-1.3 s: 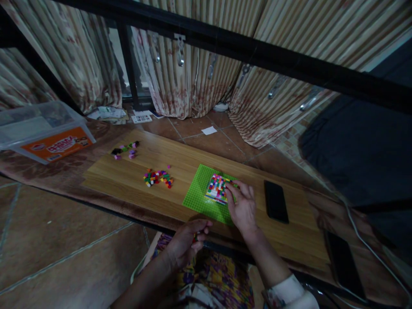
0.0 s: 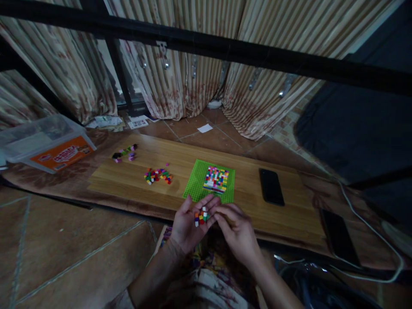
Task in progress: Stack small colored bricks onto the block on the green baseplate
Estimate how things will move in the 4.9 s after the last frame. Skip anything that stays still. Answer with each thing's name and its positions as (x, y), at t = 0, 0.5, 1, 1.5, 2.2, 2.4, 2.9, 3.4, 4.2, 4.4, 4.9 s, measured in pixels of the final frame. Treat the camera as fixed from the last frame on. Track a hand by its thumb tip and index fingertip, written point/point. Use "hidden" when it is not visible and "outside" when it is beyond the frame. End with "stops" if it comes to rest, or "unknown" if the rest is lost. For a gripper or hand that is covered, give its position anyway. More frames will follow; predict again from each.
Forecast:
handful of small colored bricks: (201, 217) (203, 219) (200, 230) (197, 229) (196, 227) (196, 228) (198, 227) (200, 219) (203, 226) (203, 229) (200, 228)
small green brick: (205, 220) (206, 220) (231, 187) (225, 174) (224, 174) (224, 175) hidden hidden hidden hidden hidden
small white brick: hidden hidden hidden hidden hidden hidden hidden hidden (226, 197) (233, 178) (230, 178)
left hand: (194, 196)/(212, 196) (198, 199)/(215, 199) (207, 217)/(211, 216) (205, 216)/(208, 214) (204, 215)/(206, 214) (204, 215)/(207, 214) (205, 214)/(208, 213) (197, 201)/(211, 202) (205, 205)/(217, 209) (207, 209)/(216, 213) (204, 211)/(211, 212)
right hand: (219, 215)/(213, 210) (212, 220)/(209, 219) (229, 190)/(230, 186) (227, 175)/(223, 176) (225, 177)/(223, 174) (227, 179)/(223, 175) (229, 179)/(221, 176) (228, 192)/(222, 188) (228, 200)/(223, 198) (235, 181)/(231, 180) (230, 179)/(229, 179)

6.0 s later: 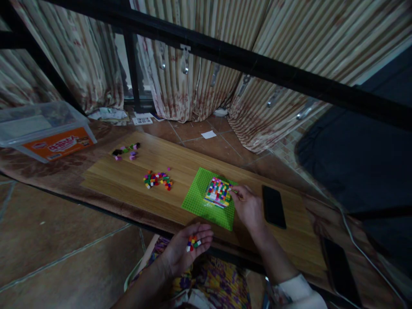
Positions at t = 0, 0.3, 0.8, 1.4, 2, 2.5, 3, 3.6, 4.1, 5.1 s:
handful of small colored bricks: (193, 244) (194, 243) (196, 243) (199, 237) (204, 239) hidden hidden hidden hidden hidden
small green brick: hidden hidden hidden (203, 238) (210, 236) (218, 232) (230, 222) (234, 187) (234, 187) hidden
small white brick: hidden hidden hidden (206, 233) hidden hidden (222, 227) (208, 229) (207, 228) (209, 223)
left hand: (202, 226)/(208, 228) (203, 226)/(209, 227) (204, 225)/(210, 228) (193, 211)/(212, 214) (204, 215)/(217, 219) (216, 230)/(214, 238) (222, 225)/(221, 232) (210, 225)/(208, 232) (207, 224)/(206, 231) (210, 220)/(209, 226)
right hand: (232, 191)/(230, 191) (233, 195)/(228, 189) (233, 195)/(226, 190) (237, 205)/(231, 199) (216, 238)/(210, 234) (219, 235)/(216, 230) (232, 225)/(229, 224) (232, 190)/(232, 190) (236, 188)/(233, 189) (239, 190)/(235, 193)

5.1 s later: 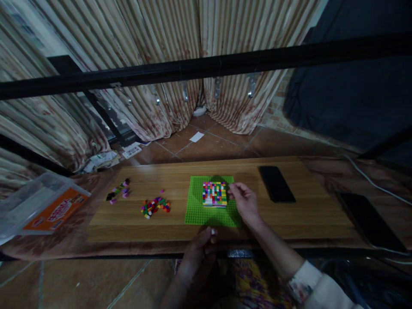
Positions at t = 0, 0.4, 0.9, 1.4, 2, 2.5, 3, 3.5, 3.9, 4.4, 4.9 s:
handful of small colored bricks: hidden hidden hidden (201, 257) (201, 254) (202, 253) (200, 244) (206, 251) (204, 254) (201, 253) (201, 251)
small white brick: (213, 232) (212, 225) (213, 212) (210, 193) hidden hidden hidden hidden hidden hidden hidden
small red brick: hidden hidden hidden hidden hidden hidden (202, 235) (209, 238) (215, 191) (211, 192) hidden
small yellow brick: hidden hidden hidden hidden hidden hidden (201, 242) (207, 247) (205, 251) (203, 250) (203, 249)
small white brick: hidden hidden hidden hidden hidden hidden (199, 253) (205, 257) (202, 261) (200, 260) (200, 258)
left hand: (212, 228)/(216, 233) (209, 223)/(214, 230) (207, 223)/(215, 228) (207, 233)/(214, 237) (207, 233)/(213, 235) (207, 231)/(213, 234) (187, 222)/(207, 215) (193, 223)/(213, 220) (197, 226)/(214, 224) stops
right hand: (230, 186)/(229, 190) (217, 225)/(210, 219) (216, 213)/(212, 212) (210, 192)/(207, 190) (213, 195)/(209, 192) (212, 195)/(206, 192) (217, 223)/(209, 218) (214, 235)/(207, 230) (218, 195)/(215, 193) (212, 190)/(212, 189) (209, 190)/(213, 185)

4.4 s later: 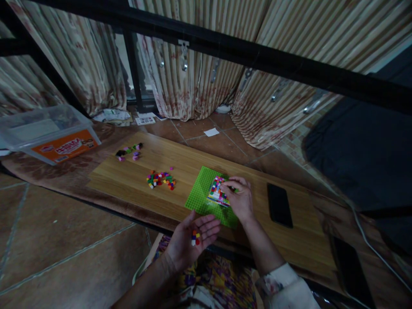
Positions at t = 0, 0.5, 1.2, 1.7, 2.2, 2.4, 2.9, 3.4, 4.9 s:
handful of small colored bricks: (196, 237) (196, 236) (199, 233) (199, 235) (195, 245) (194, 244) (193, 244) (192, 243) (194, 246)
small yellow brick: (198, 235) (198, 234) (201, 229) (215, 220) (225, 186) (223, 187) hidden hidden hidden
small orange brick: (194, 233) (194, 231) (196, 233) (198, 234) (194, 242) (193, 242) (192, 241) (192, 241) hidden
left hand: (197, 212)/(214, 217) (197, 211)/(213, 216) (193, 205)/(215, 206) (199, 209)/(215, 213) (205, 223)/(212, 226) stops
right hand: (223, 185)/(222, 185) (220, 184)/(223, 181) (216, 222)/(210, 219) (218, 224)/(213, 222) (229, 188)/(223, 188) (225, 188)/(221, 189) (224, 189)/(220, 190) (230, 187)/(227, 185) (223, 184)/(224, 179)

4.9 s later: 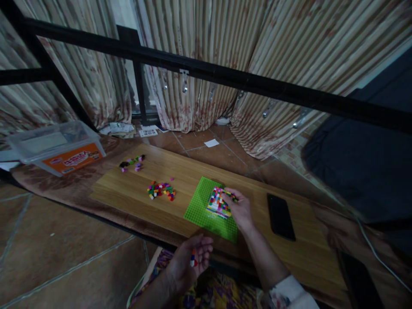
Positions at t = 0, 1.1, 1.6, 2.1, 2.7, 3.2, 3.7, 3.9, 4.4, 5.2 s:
handful of small colored bricks: (193, 260) (203, 250) hidden hidden hidden hidden hidden hidden hidden hidden
small orange brick: hidden (204, 242) (210, 239) (220, 228) (232, 207) (224, 197) hidden hidden hidden hidden
small purple brick: hidden hidden hidden hidden (217, 233) (212, 238) (213, 238) (213, 237) (216, 233) (228, 201)
small white brick: (192, 263) (203, 253) (205, 256) hidden hidden hidden hidden hidden hidden hidden
left hand: (204, 236)/(210, 241) (200, 216)/(221, 224) (213, 225)/(225, 232) (219, 232)/(220, 234) (217, 234)/(217, 236) (211, 237)/(211, 241) (211, 236)/(211, 241) (212, 236)/(212, 239) (215, 235)/(216, 237) (212, 236)/(215, 239)
right hand: (222, 194)/(223, 190) (209, 247)/(200, 238) (214, 241)/(208, 237) (223, 230)/(219, 225) (234, 209)/(232, 207) (225, 198)/(226, 197) (223, 198)/(226, 193) (224, 198)/(227, 192) (222, 235)/(216, 229) (230, 201)/(230, 200)

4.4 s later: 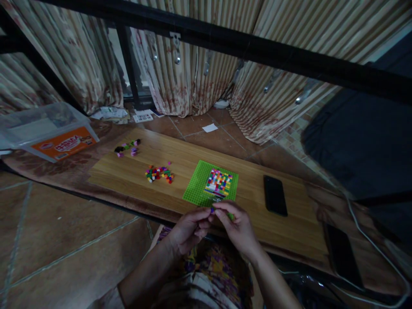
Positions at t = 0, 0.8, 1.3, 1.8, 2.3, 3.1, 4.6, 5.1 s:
small purple brick: (212, 210) (225, 181) hidden hidden hidden hidden hidden hidden
small red brick: hidden hidden hidden hidden (201, 214) (208, 223) (225, 179) (229, 178)
small white brick: hidden hidden hidden hidden (194, 220) (201, 229) (194, 228) (193, 226)
left hand: (211, 212)/(212, 214) (209, 213)/(212, 216) (207, 212)/(210, 214) (208, 213)/(210, 215) (193, 194)/(210, 197) (195, 197)/(217, 201) (200, 205)/(208, 208) (200, 205)/(206, 208)
right hand: (218, 212)/(213, 207) (227, 182)/(226, 181) (224, 180)/(227, 177) (222, 180)/(227, 178) (234, 187)/(232, 185) (209, 227)/(207, 225) (228, 181)/(224, 180) (231, 179)/(231, 175)

